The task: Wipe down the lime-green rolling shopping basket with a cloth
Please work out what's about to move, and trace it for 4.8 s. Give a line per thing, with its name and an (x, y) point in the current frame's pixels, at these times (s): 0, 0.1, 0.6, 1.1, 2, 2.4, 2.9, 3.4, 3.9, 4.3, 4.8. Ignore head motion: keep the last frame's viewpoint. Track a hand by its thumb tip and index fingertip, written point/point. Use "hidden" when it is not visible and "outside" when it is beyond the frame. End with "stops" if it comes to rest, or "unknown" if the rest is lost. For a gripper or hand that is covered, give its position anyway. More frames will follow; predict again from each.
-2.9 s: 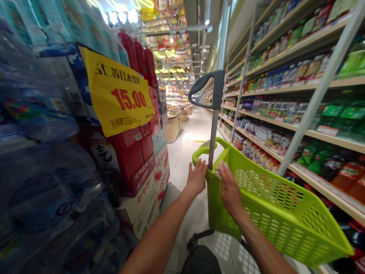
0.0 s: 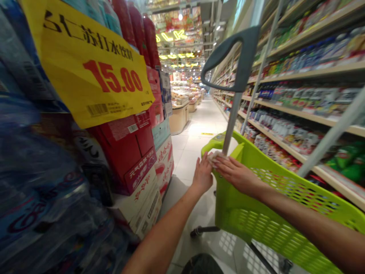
small whitish cloth: (215, 158) (216, 147) (223, 112) (216, 119) (216, 154) (214, 201) (218, 188) (218, 185) (242, 225) (239, 225) (221, 194)
left hand: (208, 174)/(215, 156) (206, 174)/(214, 159) (197, 174)/(207, 159) (195, 175)/(207, 159) (196, 175)/(208, 160) (197, 176)/(208, 160) (198, 176)/(207, 161) (199, 177)/(208, 160) (234, 217)/(233, 210) (239, 233)/(238, 227) (208, 191)/(212, 184)
right hand: (227, 167)/(212, 163) (227, 162)/(213, 155) (232, 139)/(218, 129) (226, 139)/(213, 130) (225, 168)/(212, 158) (213, 209)/(206, 199) (218, 205)/(211, 194) (218, 204)/(212, 192) (256, 232)/(250, 213) (236, 242)/(234, 217) (218, 208)/(214, 198)

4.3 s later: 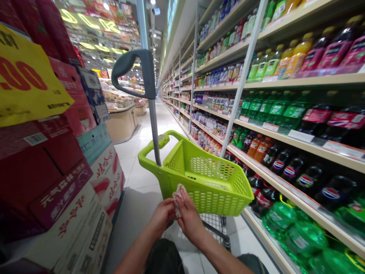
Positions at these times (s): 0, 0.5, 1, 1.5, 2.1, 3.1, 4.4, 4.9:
small whitish cloth: (179, 200) (167, 185) (186, 197) (194, 190) (207, 192) (245, 198) (219, 191) (210, 198)
left hand: (178, 205)/(178, 202) (153, 185)/(157, 179) (167, 185)/(173, 173) (175, 190)/(182, 177) (190, 194)/(198, 184) (203, 197)/(211, 188) (197, 204)/(204, 193) (186, 208)/(194, 194)
right hand: (178, 214)/(175, 196) (165, 197)/(161, 190) (185, 205)/(179, 198) (197, 206)/(190, 194) (212, 206)/(203, 195) (247, 212)/(241, 198) (223, 209)/(216, 196) (214, 211)/(204, 199)

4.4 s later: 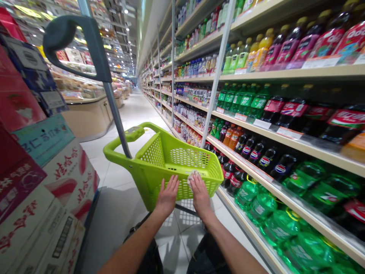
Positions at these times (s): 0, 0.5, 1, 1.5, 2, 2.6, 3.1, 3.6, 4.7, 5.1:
small whitish cloth: (193, 178) (186, 186) (173, 194) (162, 186) (145, 174) (137, 189) (155, 164) (181, 169) (201, 176) (187, 174)
left hand: (172, 192)/(180, 182) (161, 198)/(170, 185) (150, 200)/(159, 185) (141, 200)/(148, 184) (128, 199)/(134, 181) (115, 199)/(120, 180) (123, 181)/(127, 165) (144, 178)/(149, 163) (170, 184)/(175, 172) (168, 184)/(173, 172)
right hand: (197, 194)/(190, 183) (190, 197)/(180, 187) (177, 198)/(167, 191) (164, 197)/(156, 189) (149, 188)/(140, 180) (133, 195)/(127, 190) (158, 174)/(149, 164) (181, 178)/(174, 166) (205, 187)/(198, 177) (193, 186)/(185, 175)

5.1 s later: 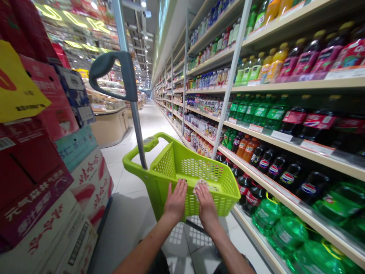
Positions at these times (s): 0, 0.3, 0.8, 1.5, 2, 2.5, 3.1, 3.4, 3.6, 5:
small whitish cloth: (200, 186) (208, 185) (190, 185) (210, 188) (224, 189) (222, 194) (243, 200) (239, 207) (223, 207) (190, 202)
left hand: (181, 197)/(186, 184) (175, 196)/(180, 182) (167, 194)/(170, 179) (177, 196)/(179, 182) (187, 198)/(193, 186) (191, 200)/(198, 188) (195, 209)/(203, 198) (194, 210)/(202, 199) (193, 211)/(202, 199) (166, 211)/(174, 196)
right hand: (207, 201)/(199, 188) (208, 198)/(201, 184) (193, 198)/(185, 187) (208, 199)/(203, 186) (224, 201)/(217, 188) (228, 207)/(220, 194) (244, 215)/(240, 199) (238, 223)/(234, 206) (227, 220)/(219, 206) (193, 213)/(184, 201)

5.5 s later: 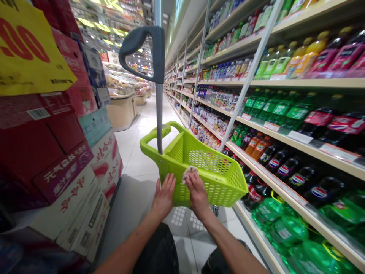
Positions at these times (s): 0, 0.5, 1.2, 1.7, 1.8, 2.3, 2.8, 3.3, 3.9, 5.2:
lime-green rolling shopping basket: (196, 169) (196, 169) (196, 169) (196, 169) (196, 169) (196, 169) (196, 169) (196, 169) (200, 169) (206, 158)
small whitish cloth: (190, 174) (179, 174) (159, 166) (163, 151) (164, 155) (191, 165) (221, 176) (252, 191) (206, 173) (191, 150)
left hand: (169, 194)/(176, 180) (157, 191)/(162, 175) (146, 188)/(149, 171) (146, 171)/(147, 156) (150, 169)/(151, 153) (173, 174)/(177, 160) (186, 181)/(192, 169) (191, 183)/(197, 173) (160, 167)/(163, 153) (174, 161)/(179, 148)
right hand: (192, 191)/(186, 181) (180, 187)/(173, 178) (159, 182)/(152, 174) (161, 165)/(155, 156) (167, 164)/(160, 156) (195, 178)/(188, 167) (224, 188)/(217, 177) (244, 196)/(240, 185) (208, 187)/(201, 173) (192, 160)/(185, 152)

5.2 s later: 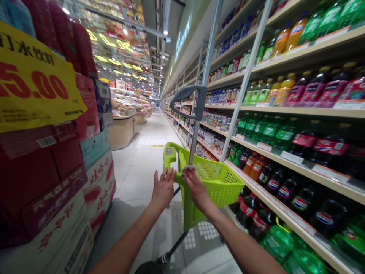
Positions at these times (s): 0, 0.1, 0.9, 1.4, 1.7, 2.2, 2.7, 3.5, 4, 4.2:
lime-green rolling shopping basket: (202, 181) (203, 180) (206, 180) (205, 181) (204, 180) (198, 180) (192, 179) (185, 181) stops
small whitish cloth: (188, 172) (191, 185) (198, 188) (197, 179) (185, 175) (184, 182) (204, 181) (223, 183) (219, 187) (227, 186)
left hand: (171, 184)/(177, 171) (173, 184)/(179, 171) (178, 187)/(183, 174) (181, 184)/(181, 172) (179, 185)/(178, 174) (182, 191)/(180, 181) (184, 189)/(186, 172) (189, 189)/(191, 173) (190, 190)/(192, 174) (192, 191)/(194, 174)
right hand: (190, 183)/(183, 175) (191, 195)/(184, 188) (197, 203)/(193, 193) (198, 195)/(194, 183) (189, 186)/(181, 173) (192, 193)/(182, 181) (209, 193)/(200, 179) (228, 196)/(226, 181) (221, 203)/(219, 190) (222, 202)/(221, 187)

